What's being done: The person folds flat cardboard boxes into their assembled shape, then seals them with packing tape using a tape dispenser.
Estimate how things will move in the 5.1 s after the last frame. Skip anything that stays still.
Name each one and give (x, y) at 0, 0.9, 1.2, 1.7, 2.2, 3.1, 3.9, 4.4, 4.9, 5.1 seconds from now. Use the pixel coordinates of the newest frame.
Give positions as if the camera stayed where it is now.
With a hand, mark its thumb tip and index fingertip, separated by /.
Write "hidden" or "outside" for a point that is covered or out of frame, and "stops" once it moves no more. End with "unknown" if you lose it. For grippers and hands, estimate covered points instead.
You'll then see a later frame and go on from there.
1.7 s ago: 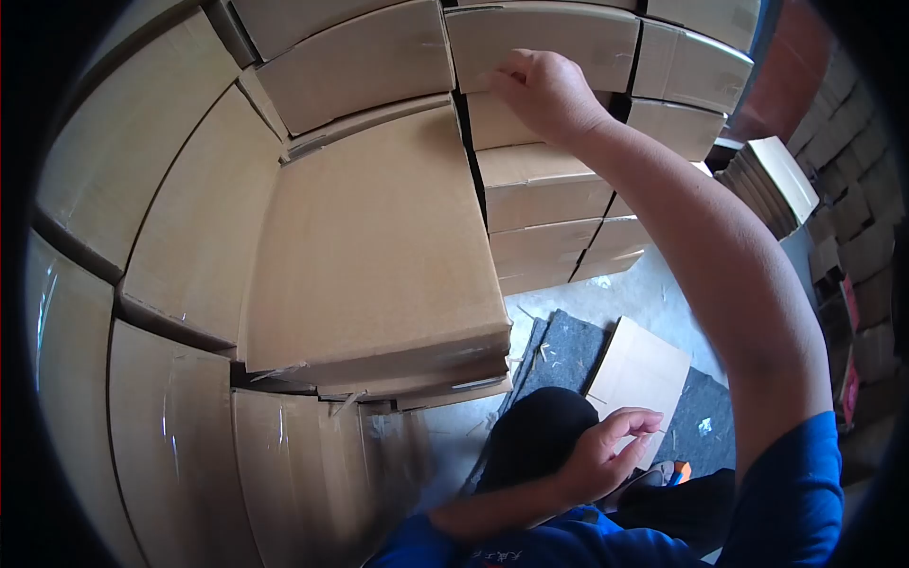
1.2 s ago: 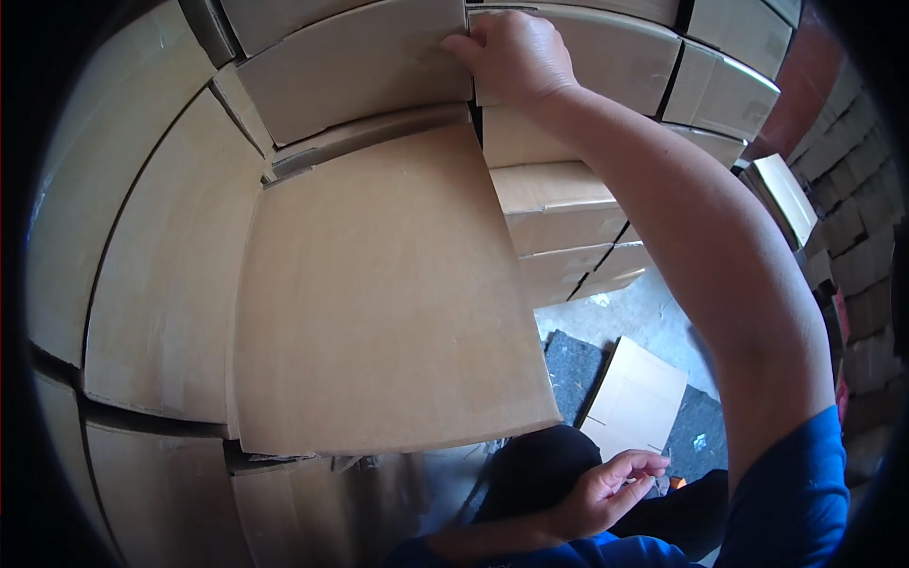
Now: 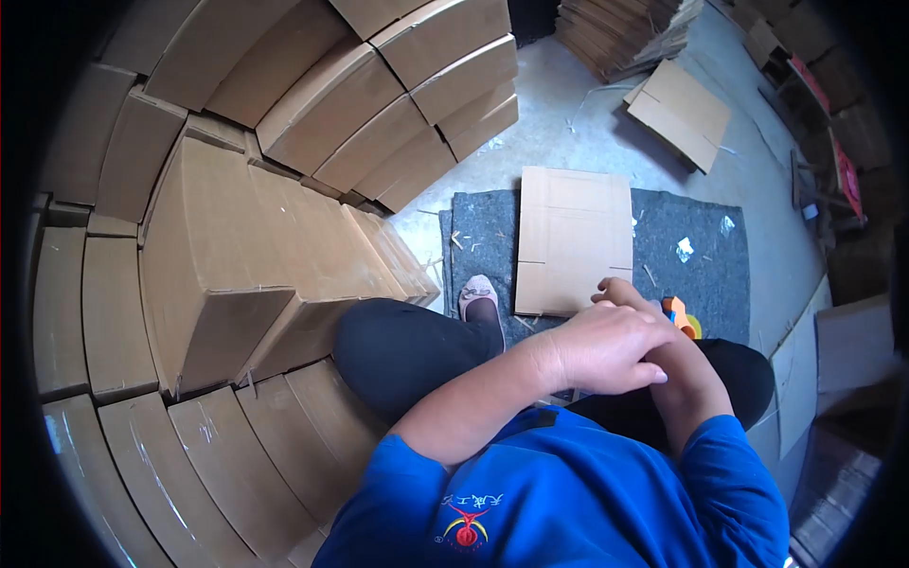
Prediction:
brown cardboard box: (574, 241) (577, 227) (599, 233) (614, 254) (618, 259) (600, 245) (609, 244) (600, 246) (595, 237) (594, 237)
left hand: (657, 377)/(670, 337) (535, 269)/(520, 275) (575, 288)/(560, 288) (622, 319)/(602, 323) (605, 266)/(592, 274) (607, 334)/(604, 317) (621, 204)/(630, 165) (621, 228)/(624, 215) (609, 260)/(585, 227) (598, 267)/(592, 235)
right hand: (594, 299)/(600, 289) (615, 285)/(622, 297) (609, 238)/(606, 243) (607, 243)/(619, 237) (646, 254)/(648, 244) (630, 280)/(636, 272) (629, 279)/(635, 265) (631, 280)/(640, 266) (603, 279)/(618, 250) (604, 287)/(615, 256)

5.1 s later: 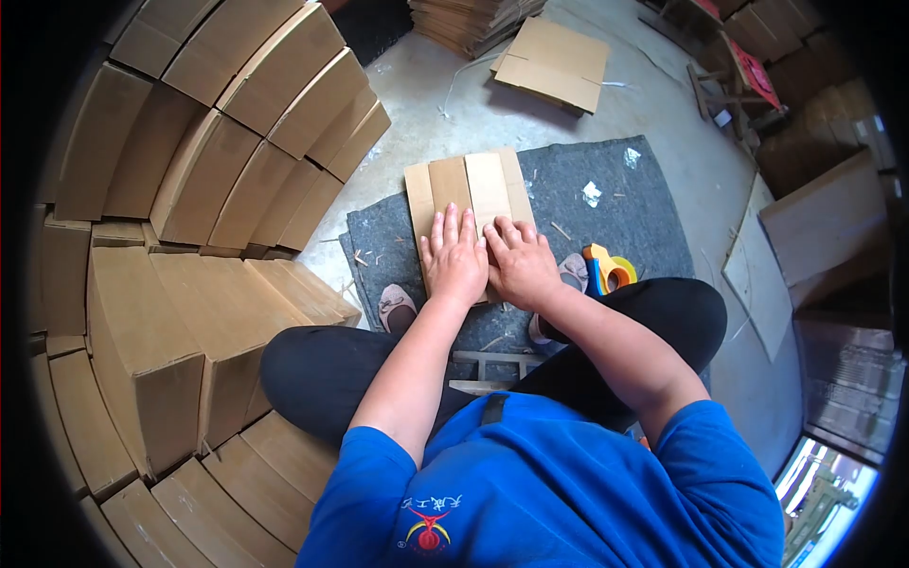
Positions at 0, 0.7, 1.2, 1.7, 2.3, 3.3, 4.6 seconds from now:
brown cardboard box: (473, 213) (474, 230) (474, 239) (472, 222) (450, 255) (479, 200) (462, 199)
blue and orange tape dispenser: (606, 270) (606, 270) (606, 270) (606, 270) hidden (618, 247) (519, 154)
left hand: (481, 242)/(466, 212) (474, 208)/(468, 206) (474, 191)/(471, 187) (479, 232)/(470, 204) (477, 239)/(475, 203) (484, 232)/(478, 213) (410, 181)/(416, 178)
right hand: (489, 259)/(492, 225) (501, 303)/(492, 245) (500, 302)/(490, 242) (498, 304)/(492, 248) (568, 286)/(580, 226) (609, 278)/(620, 269) (542, 153)/(566, 161)

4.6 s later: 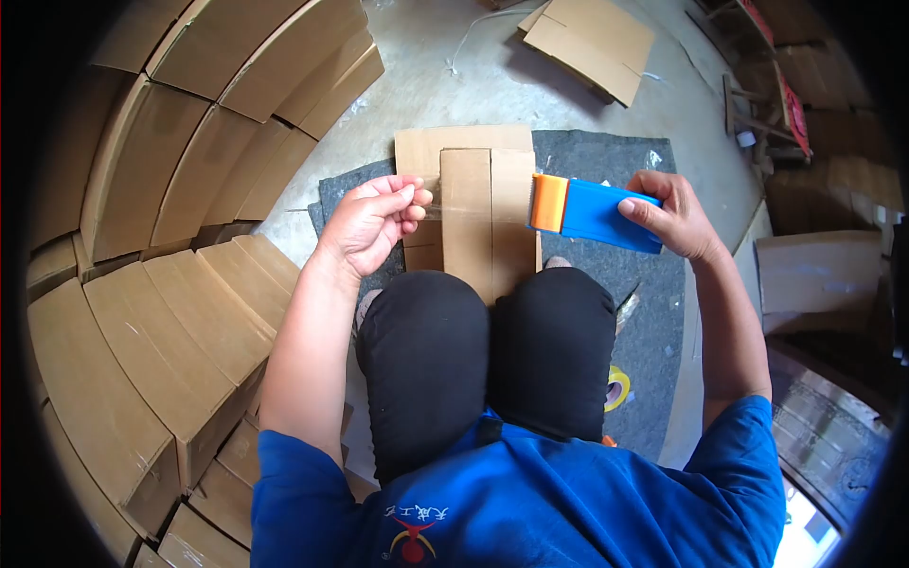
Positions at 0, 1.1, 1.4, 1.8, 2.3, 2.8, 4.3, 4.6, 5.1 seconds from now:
blue and orange tape dispenser: (594, 212) (574, 175) (610, 181) (593, 182) (569, 194) (580, 221) (588, 391) (573, 366) (570, 351)
left hand: (418, 189)/(426, 182) (490, 151)/(473, 144) (499, 156)/(481, 158) (499, 155)/(480, 157) (409, 200)/(421, 166) (407, 249)/(415, 240) (421, 314)/(416, 305) (421, 289)/(417, 293) (442, 286)/(442, 290)
right hand: (615, 207)/(629, 209) (587, 170)/(602, 184) (616, 181)/(630, 193) (587, 183)/(609, 188) (540, 211)/(539, 164) (541, 228)/(554, 225) (597, 342)/(613, 320) (584, 328)/(597, 309) (581, 319)/(593, 301)

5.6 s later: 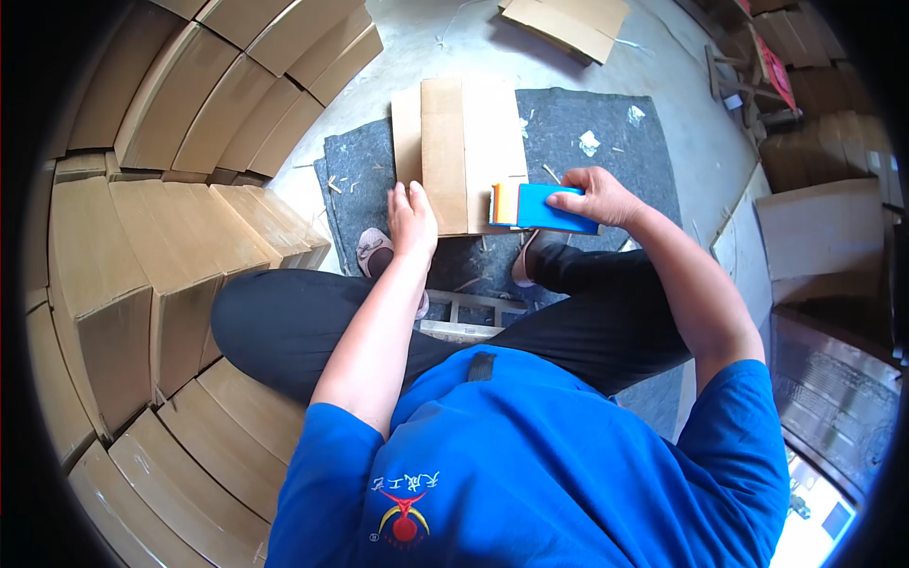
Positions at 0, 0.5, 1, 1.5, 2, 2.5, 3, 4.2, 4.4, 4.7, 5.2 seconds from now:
brown cardboard box: (464, 156) (466, 156) (468, 158) (469, 147) (473, 150) (483, 155) (459, 152) (459, 152) (459, 152) (457, 158) (479, 160)
blue and orange tape dispenser: (541, 206) (563, 208) (541, 214) (548, 251) (533, 250) (619, 186) (539, 157) (476, 137) (470, 137) (487, 129) (487, 129)
left hand: (421, 185)/(414, 179) (505, 232)/(474, 177) (505, 232)/(480, 180) (481, 232)/(479, 177) (434, 79)/(411, 77) (401, 143)/(396, 154) (431, 124)/(479, 140) (381, 132)/(382, 139) (387, 138)/(388, 144) (390, 137)/(391, 143) (399, 142)/(403, 148)
right hand: (549, 201)/(564, 200) (575, 202)/(588, 201) (545, 213)/(567, 209) (509, 270)/(505, 257) (512, 252)/(529, 240) (589, 180)/(599, 174) (564, 170)/(566, 137) (463, 130)/(492, 116) (461, 131)/(487, 114) (417, 178)/(402, 162) (425, 195)/(407, 180)

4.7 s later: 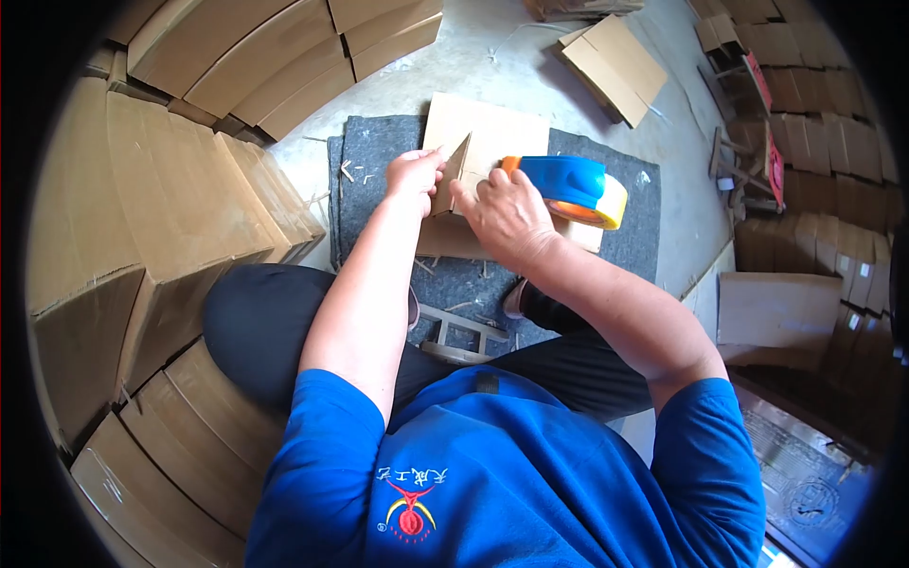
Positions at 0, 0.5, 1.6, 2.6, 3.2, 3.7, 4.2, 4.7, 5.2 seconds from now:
brown cardboard box: (523, 199) (528, 201) (532, 201) (534, 199) (559, 200) (578, 200) (578, 198) (592, 198) (605, 212)
blue and orange tape dispenser: (565, 187) (565, 187) (562, 186) (638, 223) (633, 225) (626, 227) (646, 238) (648, 240) (639, 258)
left hand: (447, 148)/(443, 153) (452, 155)/(452, 162) (486, 144)/(455, 134) (487, 149)/(454, 133) (592, 196)/(598, 168) (613, 240)/(619, 183) (605, 231)/(614, 179) (602, 222)/(611, 205) (600, 217)/(611, 213)
right hand: (485, 209)/(472, 186) (476, 224)/(461, 202) (554, 174)/(577, 170) (654, 222)/(656, 219) (652, 224)/(648, 219) (646, 224)/(636, 223) (664, 236)/(660, 233) (628, 239)/(629, 230) (616, 238)/(618, 228)

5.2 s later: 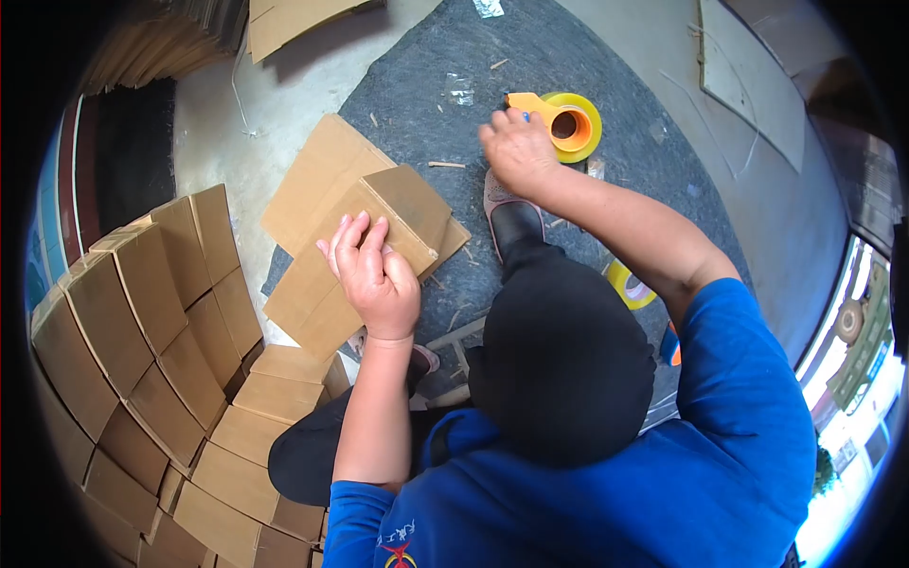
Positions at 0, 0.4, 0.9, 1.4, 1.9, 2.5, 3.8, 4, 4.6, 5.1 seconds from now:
brown cardboard box: (362, 258) (356, 255) (317, 298) (261, 405) outside outside hidden hidden hidden hidden
brown cardboard box: (330, 182) (330, 182) (330, 182) (330, 182) (330, 182) (330, 182) (344, 221) (326, 280) (355, 251) (357, 262)
blue and orange tape dispenser: (555, 125) (536, 131) stops
left hand: (379, 247)/(385, 222) (378, 245)/(386, 220) (368, 273)/(343, 248) (264, 406)/(252, 386) outside (283, 565)/outside (325, 319)/(322, 327) (341, 371)/(330, 374) (328, 340)/(337, 322) (301, 356)/(312, 354)
right hand: (487, 151)/(482, 132) (388, 157)/(387, 151) (374, 215)/(367, 165) (294, 304)/(329, 263) outside (245, 555)/(224, 529) (402, 238)/(426, 224) (360, 231)/(385, 225) (283, 318)/(295, 270) (304, 317)/(318, 299)

